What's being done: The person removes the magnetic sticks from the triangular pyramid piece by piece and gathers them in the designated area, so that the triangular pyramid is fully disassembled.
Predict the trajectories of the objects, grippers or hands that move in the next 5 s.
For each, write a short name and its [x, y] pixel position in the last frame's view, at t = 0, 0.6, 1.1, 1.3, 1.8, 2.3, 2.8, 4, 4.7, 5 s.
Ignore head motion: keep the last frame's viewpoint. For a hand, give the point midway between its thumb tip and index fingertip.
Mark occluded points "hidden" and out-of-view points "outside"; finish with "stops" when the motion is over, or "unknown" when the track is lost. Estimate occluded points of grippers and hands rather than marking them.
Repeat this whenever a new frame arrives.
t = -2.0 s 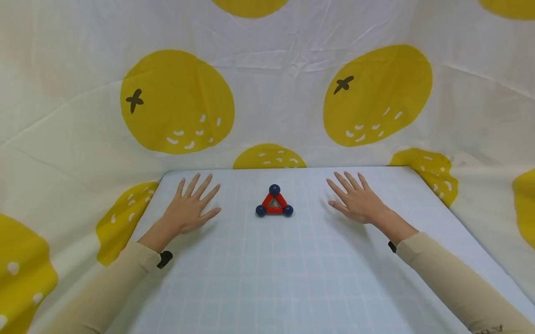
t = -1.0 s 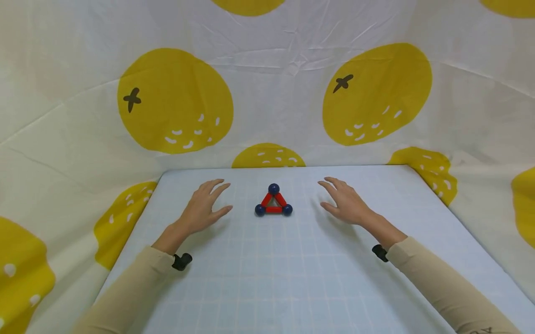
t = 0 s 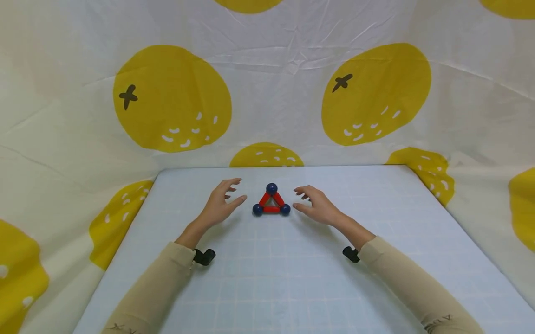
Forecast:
dark blue magnetic ball: [272, 188] [272, 188] [272, 189] [273, 188] [272, 189] [272, 189] [268, 186] [250, 187] [242, 200] [242, 206]
light blue magnetic stick: hidden hidden hidden hidden hidden hidden hidden [260, 191] [255, 199] [254, 202]
red magnetic stick: [264, 199] [264, 199] [264, 199] [264, 199] [264, 199] [264, 199] [264, 201] [255, 200] [253, 210] [253, 214]
dark blue magnetic ball: [257, 210] [257, 210] [257, 210] [257, 210] [257, 210] [257, 210] [257, 210] [260, 214] [263, 220] [266, 221]
left hand: [243, 188] [260, 188] [270, 187] [271, 188] [272, 189] [272, 189] [268, 186] [249, 186] [241, 203] [240, 209]
right hand: [293, 199] [279, 200] [274, 201] [274, 200] [274, 199] [274, 200] [276, 200] [294, 204] [302, 209] [304, 210]

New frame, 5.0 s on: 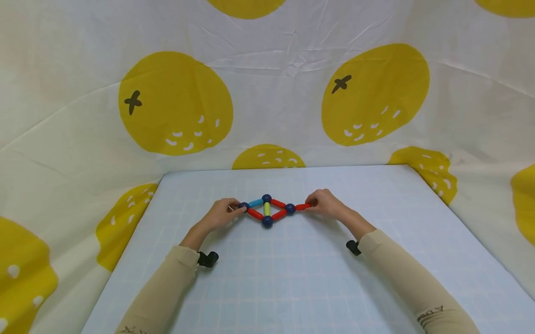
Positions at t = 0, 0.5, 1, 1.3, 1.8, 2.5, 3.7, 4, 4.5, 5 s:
right hand: [306, 210] [305, 213] [305, 212] [296, 204] [266, 202] [252, 207] [254, 204] [261, 202] [263, 208] [256, 221]

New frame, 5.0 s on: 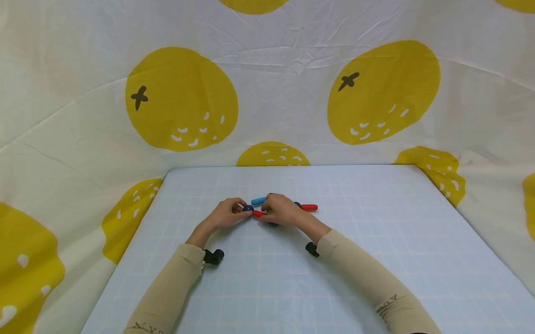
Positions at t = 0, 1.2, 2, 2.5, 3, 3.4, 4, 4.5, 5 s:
dark blue magnetic ball: [248, 210] [243, 201] [246, 182] stops
left hand: [247, 212] [242, 202] [244, 183] [244, 184] [240, 187] [244, 196] [253, 205] stops
right hand: [259, 218] [258, 220] [258, 221] [259, 221] [267, 210] [272, 198] stops

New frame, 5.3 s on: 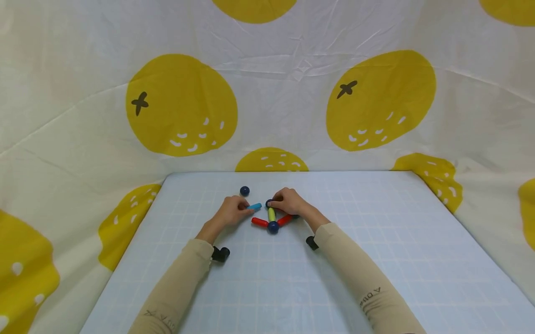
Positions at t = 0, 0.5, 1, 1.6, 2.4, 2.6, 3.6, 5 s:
light blue magnetic stick: [254, 207] [233, 204] [221, 205] stops
red magnetic stick: [260, 222] [260, 222] [260, 222] [260, 222] [260, 222] [260, 222] [260, 224] [217, 216]
left hand: [250, 211] [228, 209] [216, 210] [214, 211] [227, 214] [239, 220] [256, 228] [213, 221]
right hand: [268, 204] [268, 204] [268, 204] [269, 204] [275, 216] [273, 222] [270, 228] [269, 227]

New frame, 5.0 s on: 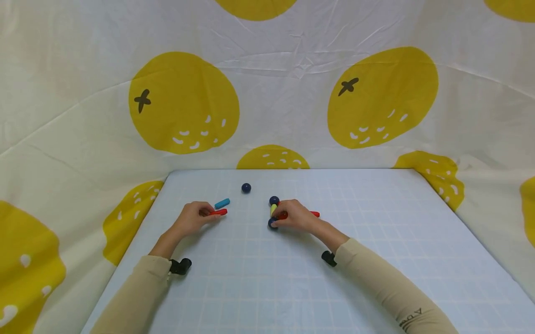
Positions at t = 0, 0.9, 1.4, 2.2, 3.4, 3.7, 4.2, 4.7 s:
dark blue magnetic ball: [273, 224] [273, 223] [273, 224] [273, 224] [273, 223] [271, 223] [266, 219] [264, 216]
left hand: [214, 217] [211, 219] [209, 219] [256, 225] [273, 227] [272, 227] [266, 223] [264, 219]
right hand: [270, 224] [273, 221] [280, 218] [280, 222] [282, 223] [281, 223] [284, 225] [274, 209]

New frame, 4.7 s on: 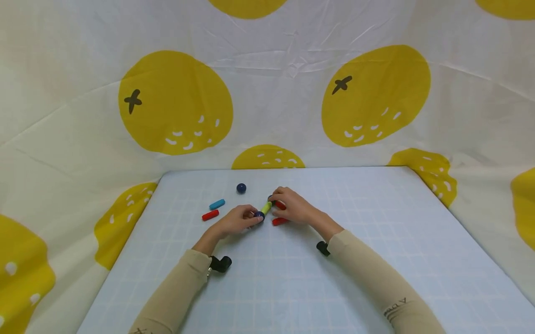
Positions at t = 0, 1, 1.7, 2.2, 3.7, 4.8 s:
dark blue magnetic ball: [259, 216] [259, 217] [257, 222] [247, 217] [226, 187] [226, 189]
left hand: [259, 219] [259, 222] [256, 226] [246, 220] [223, 188] [241, 208]

